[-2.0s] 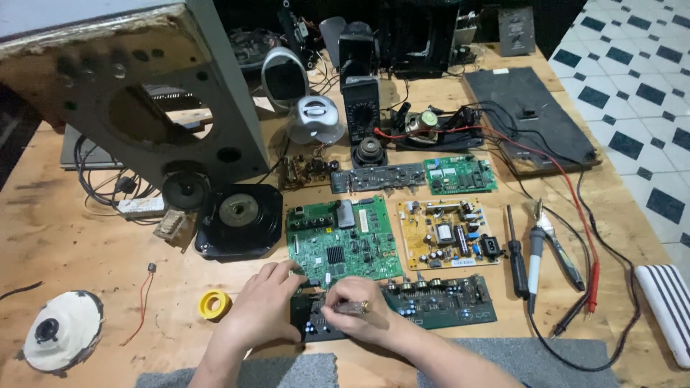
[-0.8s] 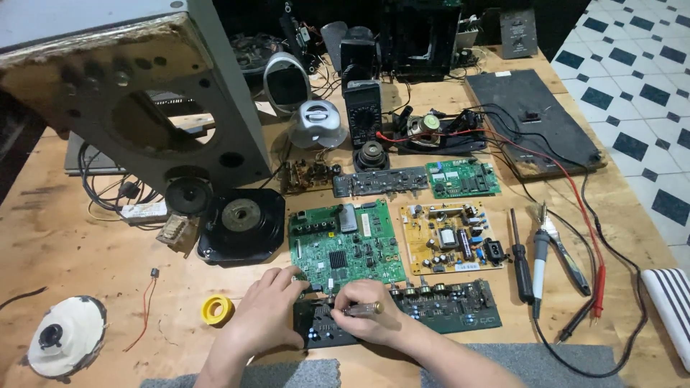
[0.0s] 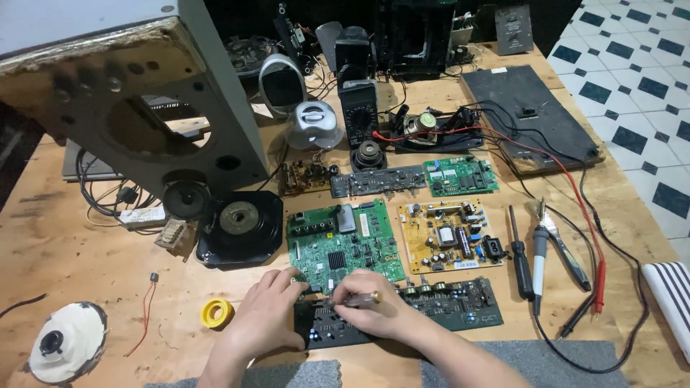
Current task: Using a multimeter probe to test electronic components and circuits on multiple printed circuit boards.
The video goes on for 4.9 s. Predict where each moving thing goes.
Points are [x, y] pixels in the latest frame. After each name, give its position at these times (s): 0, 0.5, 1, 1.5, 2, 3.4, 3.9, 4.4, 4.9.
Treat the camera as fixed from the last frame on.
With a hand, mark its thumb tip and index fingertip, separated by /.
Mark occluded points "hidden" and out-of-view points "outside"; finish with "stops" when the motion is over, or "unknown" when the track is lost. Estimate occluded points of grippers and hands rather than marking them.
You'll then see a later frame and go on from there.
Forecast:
clear-handled test probe with gold cap: [361, 300] [375, 306] [356, 312] [360, 315] [365, 309] [370, 300] [369, 303] [366, 304] [369, 298]
right hand: [335, 307]/[338, 308] [357, 305]/[359, 312] [328, 314]/[335, 314] [330, 312]/[339, 316] [336, 310]/[343, 314] [346, 304]/[352, 312] stops

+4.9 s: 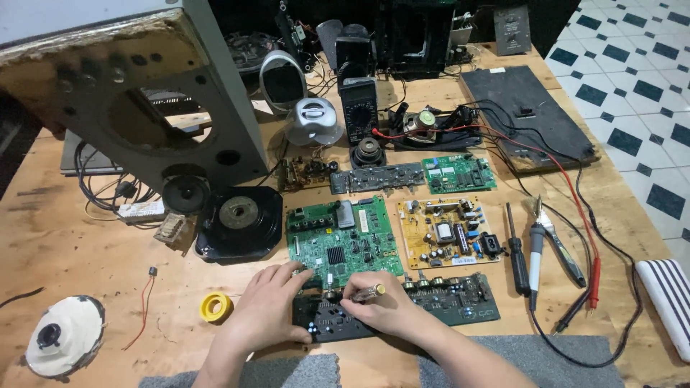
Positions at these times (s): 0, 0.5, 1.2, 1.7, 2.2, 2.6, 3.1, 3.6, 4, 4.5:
left hand: [313, 344]/[311, 272] [327, 340]/[327, 273] stops

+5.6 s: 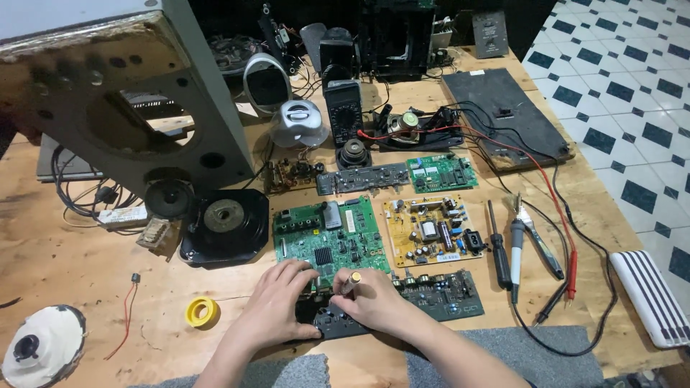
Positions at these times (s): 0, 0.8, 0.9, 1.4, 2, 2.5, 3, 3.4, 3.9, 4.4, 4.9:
clear-handled test probe with gold cap: [349, 283] [348, 287] [349, 287] [356, 280] [353, 285] [353, 288] [362, 279] [357, 284] [362, 281] [380, 291] [382, 291]
right hand: [331, 299]/[339, 292] [332, 303]/[339, 300] [331, 302]/[339, 297] [336, 297]/[344, 295] [334, 303]/[344, 295] [336, 305]/[344, 300] [345, 296]/[351, 292] [342, 301]/[349, 298] [342, 301]/[350, 299] [351, 304]/[356, 300] [352, 304]/[358, 303]

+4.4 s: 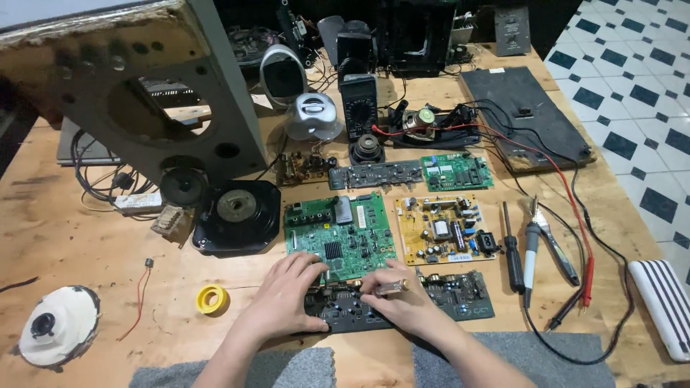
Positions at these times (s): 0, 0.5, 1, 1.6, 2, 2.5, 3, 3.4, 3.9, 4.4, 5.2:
clear-handled test probe with gold cap: [389, 288] [391, 288] [394, 286] [390, 299] [393, 292] [391, 295] [395, 292] [386, 308] [397, 286] [398, 287] [403, 289]
right hand: [360, 299]/[365, 296] [361, 300]/[367, 299] [364, 295]/[370, 296] [363, 309]/[369, 310] [365, 305]/[370, 306] [365, 307]/[371, 307] [364, 306]/[370, 307] [361, 311]/[367, 311] [372, 302]/[378, 303] [371, 303]/[379, 307] [372, 304]/[374, 301]

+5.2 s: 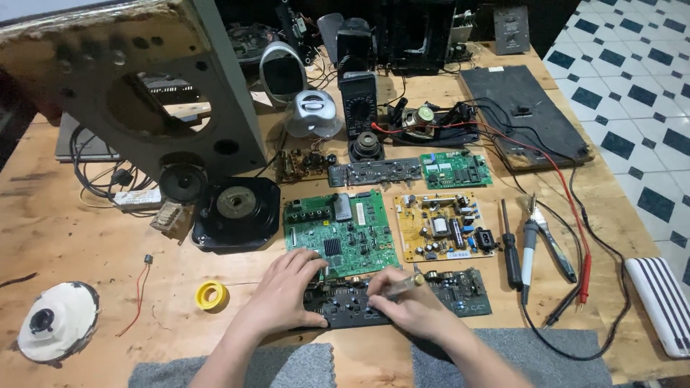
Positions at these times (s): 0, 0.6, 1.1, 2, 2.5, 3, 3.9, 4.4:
clear-handled test probe with gold cap: [401, 286] [385, 303] [387, 308] [390, 306] [391, 298] [384, 310] [376, 319] [373, 311]
right hand: [370, 301]/[372, 298] [361, 314]/[361, 313] [370, 314]/[367, 318] [365, 312]/[367, 315] [364, 307]/[365, 306] [353, 312]/[358, 314] [347, 315]/[353, 316] [345, 311]/[350, 313]

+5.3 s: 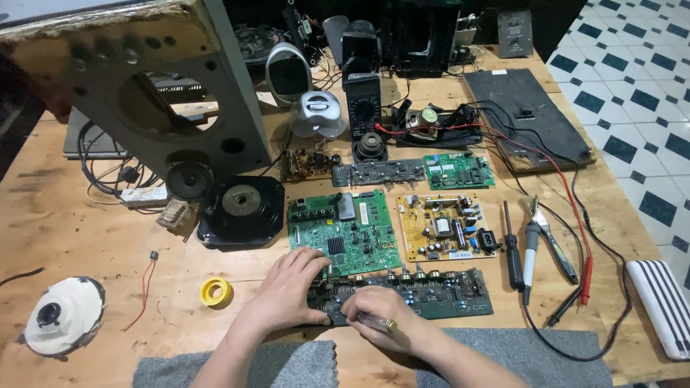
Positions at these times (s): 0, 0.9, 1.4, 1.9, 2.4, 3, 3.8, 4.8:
clear-handled test probe with gold cap: [374, 321] [377, 312] [372, 308] [367, 312] [367, 305] [369, 309] [338, 288] [338, 292]
left hand: [328, 322]/[330, 263] [328, 323]/[330, 263] [327, 326]/[330, 262] [324, 334]/[330, 260] stops
right hand: [344, 319]/[352, 321] [347, 308]/[355, 314] [340, 311]/[344, 308] [337, 313]/[344, 312] [335, 312]/[338, 308] [336, 314]/[338, 310] [325, 301]/[328, 294] [323, 306]/[329, 300]

